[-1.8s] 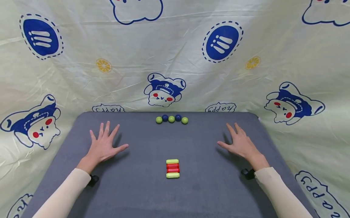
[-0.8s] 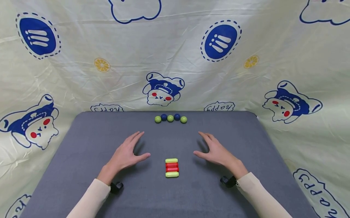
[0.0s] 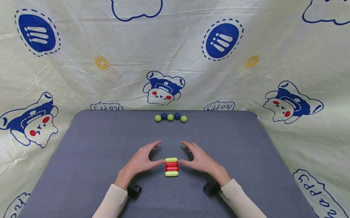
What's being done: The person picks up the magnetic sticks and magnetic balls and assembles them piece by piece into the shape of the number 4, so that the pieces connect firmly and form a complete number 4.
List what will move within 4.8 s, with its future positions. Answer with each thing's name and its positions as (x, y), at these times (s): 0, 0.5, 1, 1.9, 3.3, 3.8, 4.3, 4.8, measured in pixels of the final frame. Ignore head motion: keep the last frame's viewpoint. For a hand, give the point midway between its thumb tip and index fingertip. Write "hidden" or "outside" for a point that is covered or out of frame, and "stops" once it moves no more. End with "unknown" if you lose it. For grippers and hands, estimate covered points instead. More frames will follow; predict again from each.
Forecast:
yellow-green magnetic stick: (171, 160) (171, 160) (171, 160) (171, 159) (171, 148) (171, 145) (171, 142) (171, 140)
left hand: (170, 150) (174, 155) (174, 157) (174, 157) (174, 148) (175, 145) (175, 142) (175, 140)
right hand: (186, 150) (181, 155) (179, 158) (180, 157) (180, 148) (180, 145) (181, 142) (180, 140)

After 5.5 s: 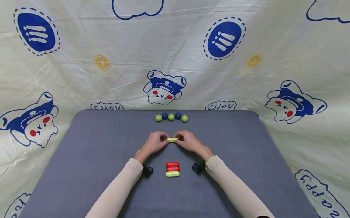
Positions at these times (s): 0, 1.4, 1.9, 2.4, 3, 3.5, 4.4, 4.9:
green magnetic ball: (159, 118) (159, 118) (159, 118) (158, 118) (156, 121) (159, 125) (158, 135) (160, 138)
left hand: (176, 139) (164, 117) (165, 117) (165, 118) (163, 120) (166, 124) (165, 134) (167, 137)

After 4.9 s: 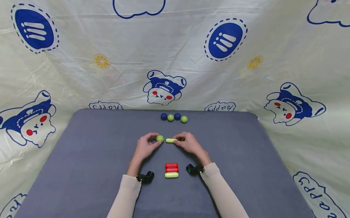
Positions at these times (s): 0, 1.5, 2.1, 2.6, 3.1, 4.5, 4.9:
green magnetic ball: (184, 119) (184, 119) (184, 119) (184, 119) (187, 125) (182, 140) (180, 140)
right hand: (180, 140) (181, 137) (193, 119) (191, 118) (193, 124) (188, 139) (186, 139)

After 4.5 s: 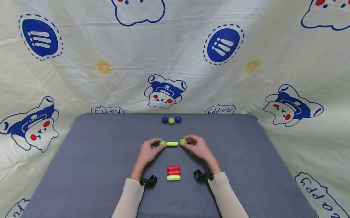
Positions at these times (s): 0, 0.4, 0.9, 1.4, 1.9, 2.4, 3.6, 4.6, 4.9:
yellow-green magnetic stick: (172, 144) (172, 143) (172, 143) (172, 143) (170, 142) (166, 143) (163, 144) stops
green magnetic ball: (163, 144) (163, 143) (163, 144) (162, 142) (162, 138) (160, 136) (163, 136) stops
green magnetic ball: (183, 142) (181, 142) (181, 143) (181, 143) (178, 146) (173, 149) (163, 153) stops
right hand: (189, 141) (187, 141) (189, 142) (188, 143) (185, 145) (181, 147) (175, 153) (178, 166) (179, 167)

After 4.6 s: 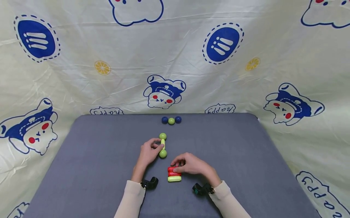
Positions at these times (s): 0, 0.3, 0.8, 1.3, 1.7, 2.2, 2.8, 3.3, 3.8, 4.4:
red magnetic stick: (173, 170) (173, 169) (173, 167) (173, 163) (173, 158) (173, 153) stops
right hand: (178, 167) (179, 167) (179, 166) (179, 162) (179, 157) (178, 151) (177, 151) (178, 152) (180, 151) (184, 144)

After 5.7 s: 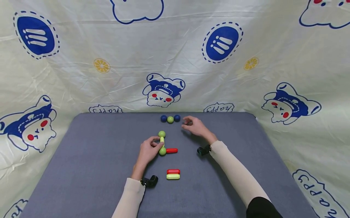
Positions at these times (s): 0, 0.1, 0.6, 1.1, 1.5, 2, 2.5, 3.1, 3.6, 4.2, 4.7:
blue magnetic ball: (177, 118) (177, 118) (177, 118) (177, 117) (177, 117) (181, 122) (183, 131) (182, 145) (181, 148) stops
right hand: (188, 123) (188, 121) (186, 117) (184, 116) (184, 117) (188, 122) (190, 131) (190, 143) (187, 146) stops

